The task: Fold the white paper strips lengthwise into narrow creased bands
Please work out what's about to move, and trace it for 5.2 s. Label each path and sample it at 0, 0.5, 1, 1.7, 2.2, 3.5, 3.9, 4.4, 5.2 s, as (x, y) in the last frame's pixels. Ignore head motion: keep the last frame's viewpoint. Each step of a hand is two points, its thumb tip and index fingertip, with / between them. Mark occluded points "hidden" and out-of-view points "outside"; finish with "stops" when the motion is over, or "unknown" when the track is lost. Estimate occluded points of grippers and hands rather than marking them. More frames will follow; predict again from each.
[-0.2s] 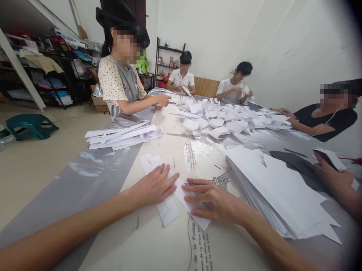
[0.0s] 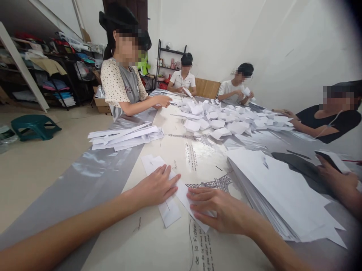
white paper strip: (183, 193) (184, 192) (183, 192) (168, 188) (168, 190) (169, 188) (170, 184) (184, 165) (179, 161)
creased white paper strip with folded end: (161, 193) (161, 193) (161, 193) (149, 193) (150, 194) (148, 192) (149, 192) (157, 189) (157, 189)
left hand: (177, 188)/(179, 175) (181, 194)/(187, 186) (180, 191)/(185, 184) (179, 189)/(181, 192) (180, 191)/(180, 193) (176, 188)/(177, 189) (174, 182)/(175, 185) (153, 153)/(152, 156) (151, 153)/(150, 156)
right hand: (196, 214)/(189, 218) (197, 201)/(188, 189) (197, 198)/(214, 211) (194, 193)/(187, 193) (192, 194)/(185, 195) (198, 192)/(192, 195) (201, 189)/(195, 193) (218, 172)/(218, 182) (215, 162)/(212, 170)

